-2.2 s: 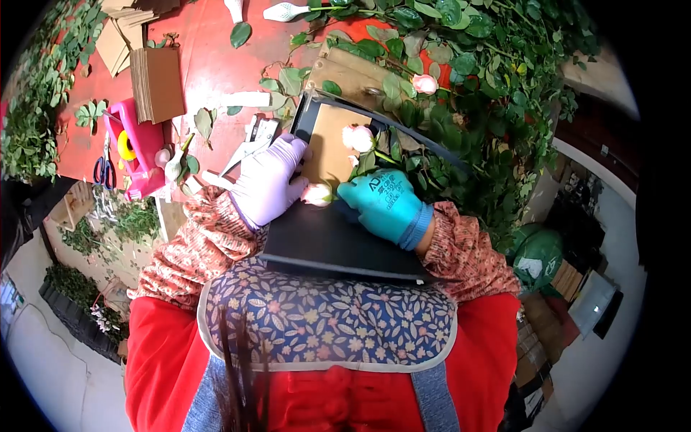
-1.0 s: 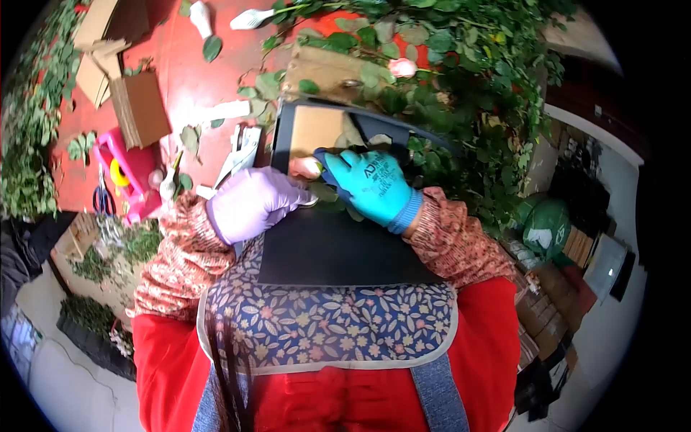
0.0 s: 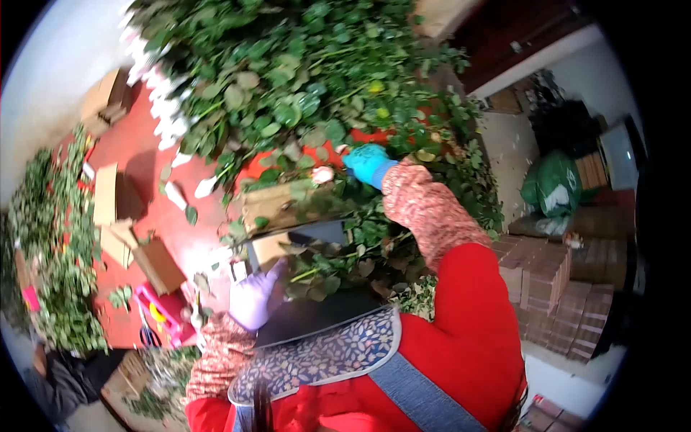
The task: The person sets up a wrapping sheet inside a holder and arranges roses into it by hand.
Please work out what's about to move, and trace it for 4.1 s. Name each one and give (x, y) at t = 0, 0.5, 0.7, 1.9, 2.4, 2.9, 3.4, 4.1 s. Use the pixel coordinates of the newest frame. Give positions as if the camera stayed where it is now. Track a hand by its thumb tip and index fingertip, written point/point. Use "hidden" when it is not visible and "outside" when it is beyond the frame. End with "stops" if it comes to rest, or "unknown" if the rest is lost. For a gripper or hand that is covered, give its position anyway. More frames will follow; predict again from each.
peach-pink rose with leafy stem: (270, 157) (270, 157) (260, 154) (333, 236) (335, 234) (338, 232) (341, 230) (327, 234)
white mesh bud sleeve: (205, 188) (205, 188) (205, 188) (272, 250) (248, 255) (227, 258) (249, 243) (257, 239)
left hand: (274, 297)/(281, 261) (277, 294)/(277, 254) (276, 287)/(274, 253) (271, 287)/(279, 270) (268, 264)/(264, 250) (231, 288)/(221, 264) (239, 271)/(230, 255) (258, 282)/(241, 252)
right hand: (351, 166)/(348, 160) (254, 157)/(248, 148) (261, 151)/(254, 150) (345, 242)/(331, 235) (342, 243)/(336, 233) (344, 231)/(343, 226) (342, 248)/(331, 231) (342, 242)/(334, 223)

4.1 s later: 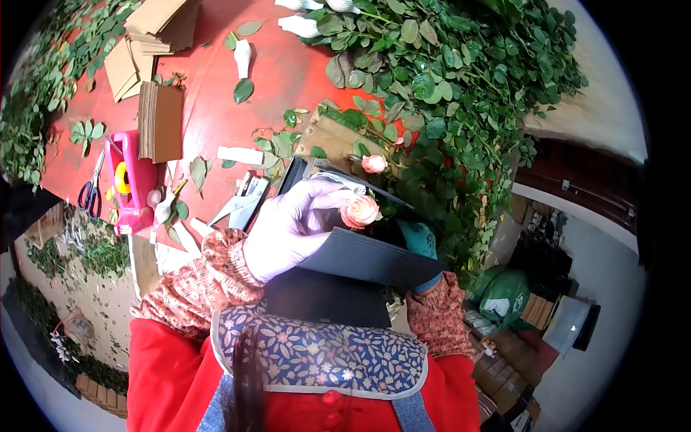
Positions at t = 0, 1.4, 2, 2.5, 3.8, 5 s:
peach-pink rose with leafy stem: (410, 229) (385, 233) (409, 241) (410, 253) stops
white mesh bud sleeve: (343, 184) (305, 170) stops
long-stemmed pink rose: hidden hidden hidden hidden (500, 41) (492, 100)
left hand: (338, 235)/(338, 189) (297, 246)/(309, 233) (321, 235)/(341, 224) (328, 251)/(359, 220) (346, 267)/(364, 237) (320, 252)/(340, 229)
right hand: (387, 239)/(390, 217) (396, 244)/(387, 227) (406, 250)/(408, 232) (468, 83)/(472, 67) (512, 62)/(516, 46) (527, 210)/(537, 190)

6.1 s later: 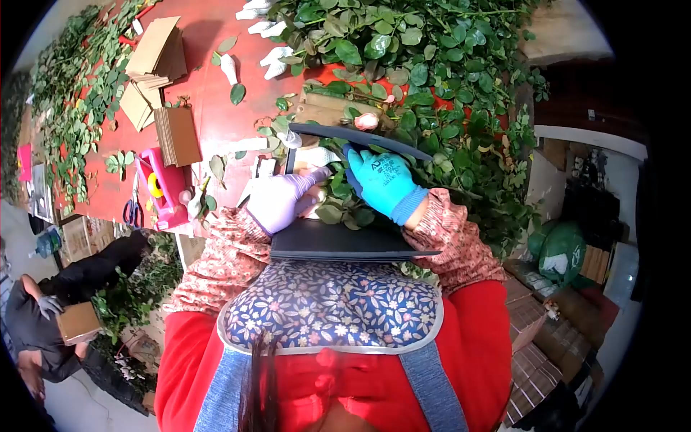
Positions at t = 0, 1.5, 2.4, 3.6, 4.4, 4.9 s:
long-stemmed pink rose: (389, 170) (376, 183) (385, 184) (394, 180) stops
white mesh bud sleeve: (317, 157) (235, 127) hidden hidden hidden hidden
leafy rose with white bud sleeve: hidden hidden hidden (436, 10) outside (403, 84)
left hand: (310, 200)/(327, 171) (236, 153)/(230, 150) (286, 189)/(303, 176) (326, 202)/(343, 184) (323, 194)/(335, 177) (329, 199)/(334, 186)
right hand: (350, 172)/(347, 153) (348, 171)/(353, 162) (361, 180)/(359, 164) (456, 47)/(451, 21) (459, 46)/(460, 30) (423, 117)/(417, 105)

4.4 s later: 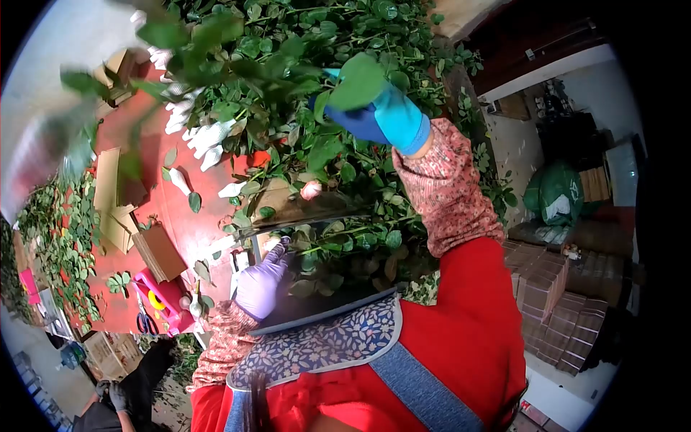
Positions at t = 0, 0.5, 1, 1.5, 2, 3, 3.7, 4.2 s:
leafy rose with white bud sleeve: (259, 76) (331, 129) (320, 142) (298, 111) stops
leafy rose with white bud sleeve: hidden hidden hidden (309, 95) (303, 95) (316, 165) (288, 157) (277, 163)
right hand: (332, 108)/(324, 94) (355, 156)/(346, 148) (334, 162)/(326, 151) (346, 108)/(340, 105) (339, 109)/(338, 101) (376, 153)/(367, 142) (313, 160)/(307, 152) (326, 173)/(323, 167)

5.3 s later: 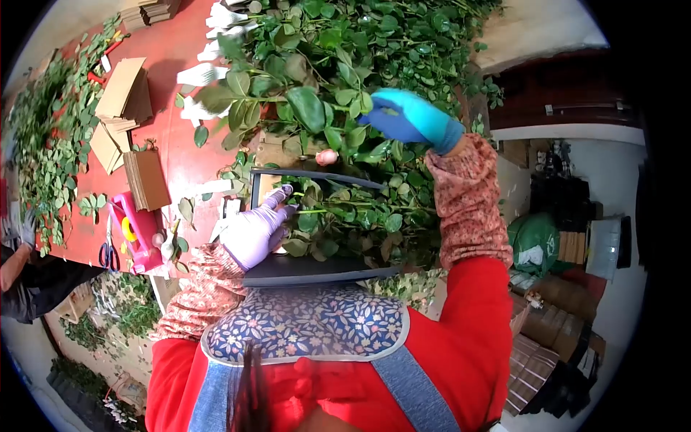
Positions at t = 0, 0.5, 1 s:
leafy rose with white bud sleeve: (329, 104) (351, 154) (376, 190)
right hand: (368, 112)/(373, 109) (411, 158)/(406, 141) (425, 206)/(419, 188)

